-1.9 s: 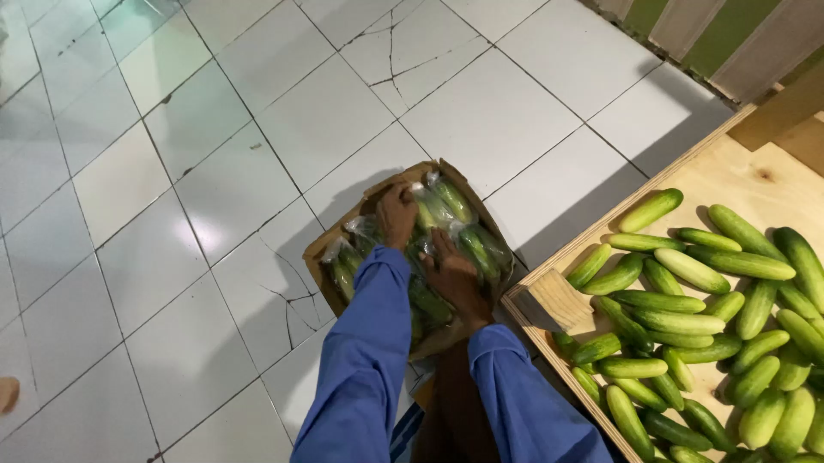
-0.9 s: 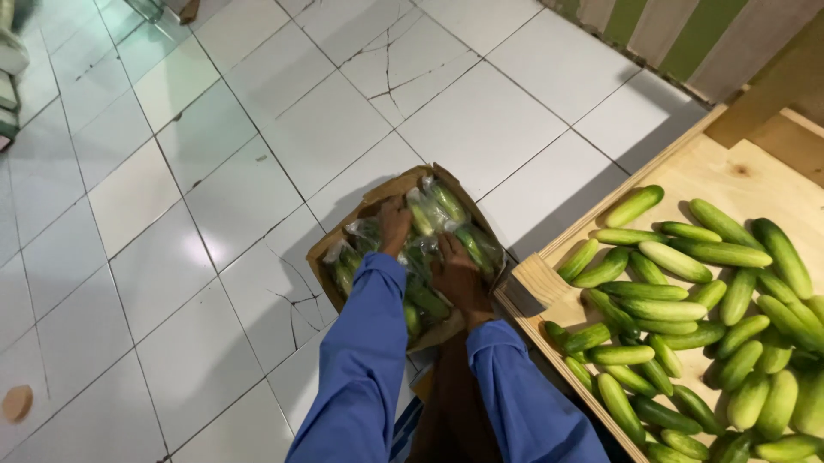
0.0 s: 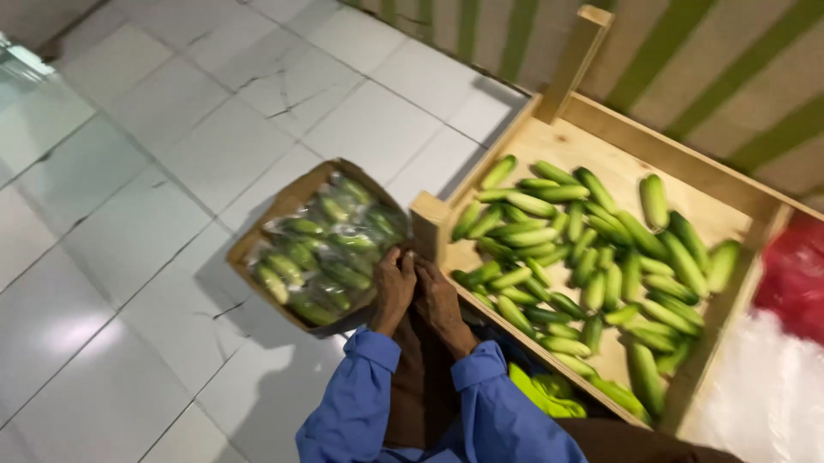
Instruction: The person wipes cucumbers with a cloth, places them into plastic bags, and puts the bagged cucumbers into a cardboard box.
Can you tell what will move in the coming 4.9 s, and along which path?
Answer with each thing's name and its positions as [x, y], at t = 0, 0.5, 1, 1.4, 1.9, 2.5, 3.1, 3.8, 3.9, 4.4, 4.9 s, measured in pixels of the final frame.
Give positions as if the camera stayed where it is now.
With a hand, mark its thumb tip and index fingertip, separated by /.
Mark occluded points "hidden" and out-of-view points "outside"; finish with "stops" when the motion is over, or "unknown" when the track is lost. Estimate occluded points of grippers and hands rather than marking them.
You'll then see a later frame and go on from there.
pale green cucumber with a dark tip: hidden hidden hidden hidden hidden [564, 304] [558, 289] [537, 312] [536, 319] [554, 389] [565, 358]
neon yellow-green cloth: [546, 394] [546, 394] [546, 394] [546, 394] [546, 394] [546, 394] [536, 383] [570, 398] [595, 404] [593, 371] [554, 404]
left hand: [408, 253]/[405, 247] [517, 295]/[523, 287] [520, 298]/[521, 271] [520, 280]/[519, 268] [523, 285]/[516, 273] [566, 305]/[559, 306] [570, 307]/[550, 297] [534, 294]/[542, 276] [531, 298]/[541, 293] [564, 350]/[575, 344] [562, 343]/[571, 333]
right hand: [416, 301]/[410, 266] [536, 314]/[534, 302] [540, 260]/[541, 229] [541, 254]/[543, 235] [557, 288]/[570, 271] [557, 323]/[572, 313] [545, 404]/[548, 386] [584, 413]/[599, 396] [607, 420]/[629, 403] [598, 387]/[619, 372] [574, 420]/[579, 401]

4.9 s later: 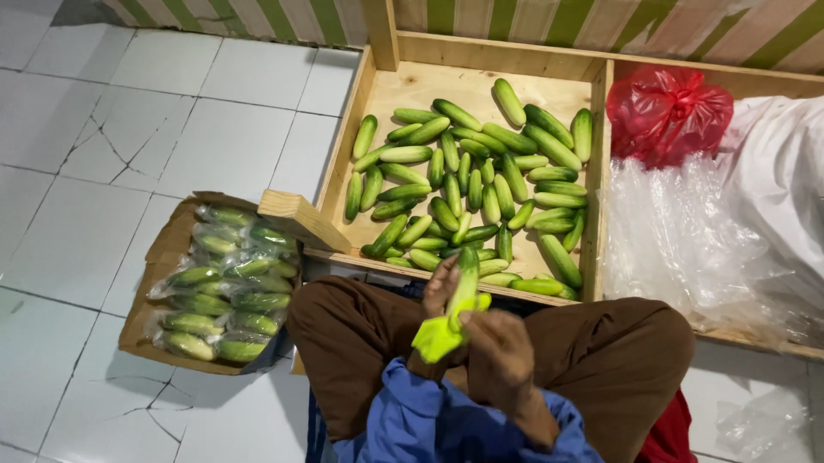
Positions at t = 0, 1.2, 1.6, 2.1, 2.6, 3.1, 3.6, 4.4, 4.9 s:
pale green cucumber with a dark tip: [463, 283] [472, 306] [459, 285] [466, 279] [476, 307] [466, 295] [454, 255] [580, 247] [609, 252]
neon yellow-green cloth: [444, 332] [467, 284] [441, 338] [444, 314] [470, 250] [478, 285] [474, 308] stops
left hand: [454, 272]/[462, 258] [457, 287]/[464, 260] [447, 268]/[459, 260] [446, 268]/[446, 264] [478, 269]/[477, 267] [450, 264]/[460, 271] [438, 234]/[446, 235] [580, 221]/[583, 228] [617, 230]/[613, 236]
right hand: [466, 337]/[463, 318] [503, 291]/[496, 274] [463, 353]/[450, 336] [473, 332]/[459, 318] [494, 256]/[497, 239] [490, 299]/[493, 283] [487, 318]/[487, 304] [637, 239]/[655, 237] [653, 239]/[654, 233]

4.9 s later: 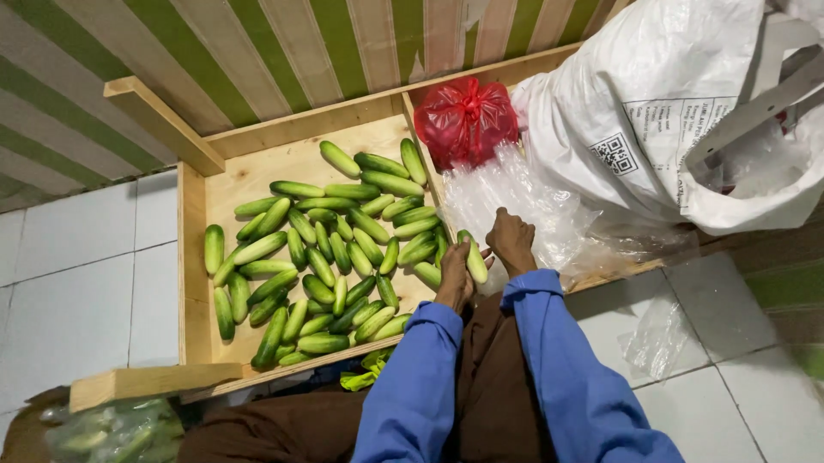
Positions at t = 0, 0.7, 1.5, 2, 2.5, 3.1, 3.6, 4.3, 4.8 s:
pale green cucumber with a dark tip: [472, 257] [458, 247] [350, 284] [321, 312] [364, 307] [381, 297] [360, 296] [337, 296] [313, 312]
small clear plastic bag: [501, 212] [488, 231] [351, 243] [283, 263] [300, 271] [318, 286] [320, 295] [312, 317] [313, 318]
left hand: [467, 237]/[470, 241] [450, 229]/[467, 223] [333, 266]/[345, 255] [307, 291]/[308, 276] [301, 310]/[269, 297] [311, 316]/[308, 305] [310, 315]/[311, 304] [303, 313]/[301, 305] [309, 305]/[313, 301]
right hand: [499, 230]/[499, 223] [498, 211]/[485, 192] [395, 273]/[397, 255] [310, 318]/[317, 295] [355, 284]/[348, 288] [351, 296]/[364, 287] [332, 315]/[340, 298] [329, 304]/[323, 278] [309, 318]/[322, 292]

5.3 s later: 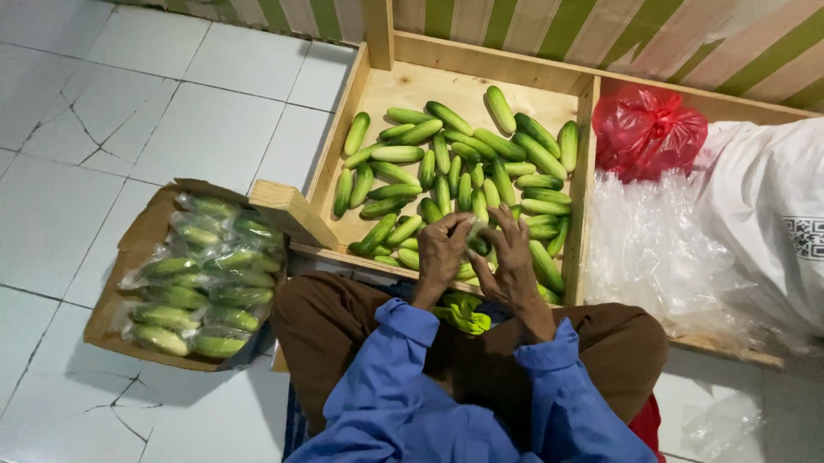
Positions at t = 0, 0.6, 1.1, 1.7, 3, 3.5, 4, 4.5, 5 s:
pale green cucumber with a dark tip: [478, 240] [473, 258] [476, 248] [475, 253] [475, 252] [477, 250] [481, 253] [479, 266] [484, 260]
small clear plastic bag: [478, 239] [473, 247] [479, 245] [478, 248] [476, 247] [478, 245] [481, 249] [480, 261] [485, 257]
left hand: [470, 220]/[474, 217] [472, 247]/[473, 208] [469, 233]/[479, 228] [470, 237]/[479, 233] [467, 237]/[468, 230] [473, 230]/[475, 229] [478, 228]/[476, 224] [492, 231]/[480, 222] [486, 239]/[491, 229]
right hand: [468, 250]/[480, 234] [484, 239]/[487, 236] [511, 241]/[514, 237] [502, 245]/[501, 236] [500, 235]/[502, 226] [500, 236]/[504, 220] [496, 243]/[496, 233] [491, 250]/[496, 235] [504, 240]/[511, 235]

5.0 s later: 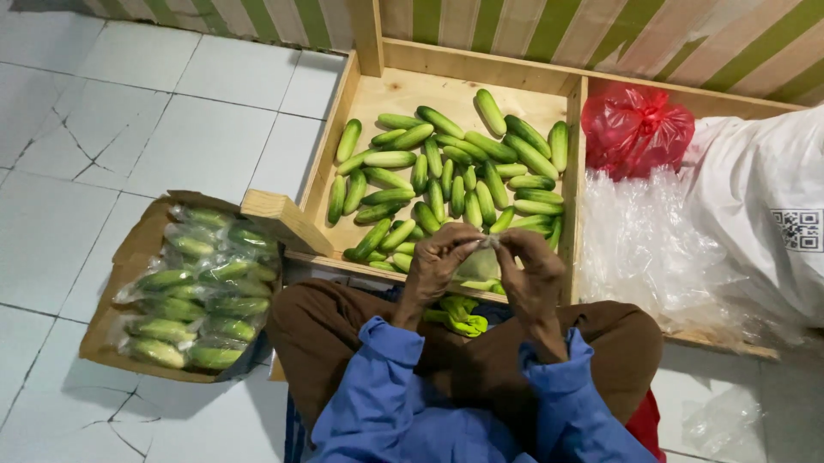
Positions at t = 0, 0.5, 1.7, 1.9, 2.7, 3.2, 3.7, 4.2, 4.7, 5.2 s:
pale green cucumber with a dark tip: [478, 264] [482, 263] [479, 278] [481, 272] [498, 259] [477, 272] [471, 280] [465, 267] [461, 278] [453, 281]
small clear plastic bag: [479, 260] [483, 259] [483, 272] [483, 268] [498, 255] [476, 274] [470, 289] [465, 273] [457, 277] [449, 280]
left hand: [479, 243]/[484, 232] [496, 241]/[492, 234] [498, 247]/[496, 227] [495, 245]/[492, 227] [493, 255]/[489, 248] [460, 263]/[480, 285] [459, 289]/[477, 289] [457, 281]/[461, 268] [449, 281]/[450, 270] [445, 279]/[444, 273]
right hand: [497, 243]/[504, 238] [497, 241]/[499, 239] [496, 255]/[497, 235] [494, 253]/[498, 239] [506, 236]/[511, 227] [487, 293]/[485, 281] [481, 323]/[480, 315] [475, 304]/[473, 298] [452, 268]/[451, 263] [447, 270]/[446, 264]

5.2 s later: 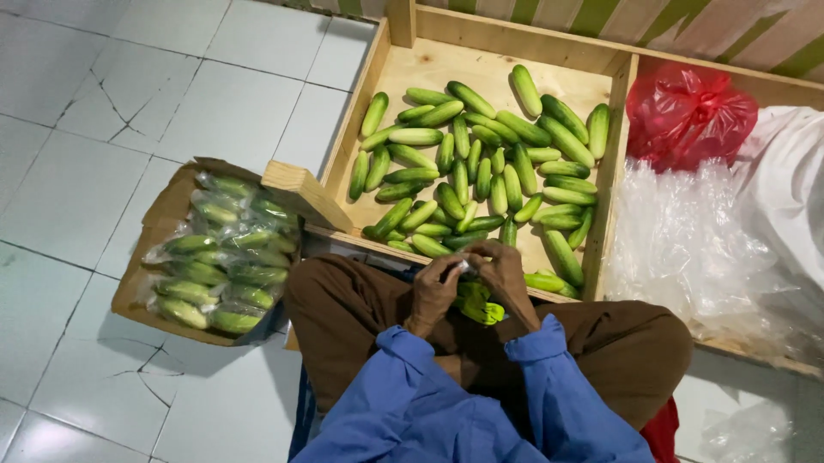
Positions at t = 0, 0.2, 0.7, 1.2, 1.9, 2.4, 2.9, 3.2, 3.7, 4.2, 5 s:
pale green cucumber with a dark tip: [470, 268] [467, 270] [467, 262] [468, 259] [460, 248] [344, 255] [224, 244] [207, 227] [202, 220] [192, 214] [193, 216]
small clear plastic bag: [466, 266] [462, 265] [464, 256] [467, 251] [454, 244] [340, 255] [219, 244] [206, 225] [200, 220] [192, 214] [193, 216]
left hand: [462, 265]/[462, 259] [455, 263]/[453, 253] [464, 255]/[458, 239] [463, 252]/[461, 240] [441, 244]/[438, 236] [312, 251]/[311, 243] [177, 241]/[180, 245] [183, 230]/[180, 235] [173, 225]/[171, 222] [164, 218]/[170, 217] [181, 217]/[183, 220]
right hand: [464, 256]/[464, 250] [471, 263]/[460, 252] [468, 255]/[465, 245] [466, 247]/[466, 244] [446, 254]/[446, 224] [365, 268]/[364, 251] [254, 267]/[265, 252] [215, 236]/[223, 225] [221, 230]/[219, 216] [217, 229]/[206, 217] [215, 239]/[209, 234]

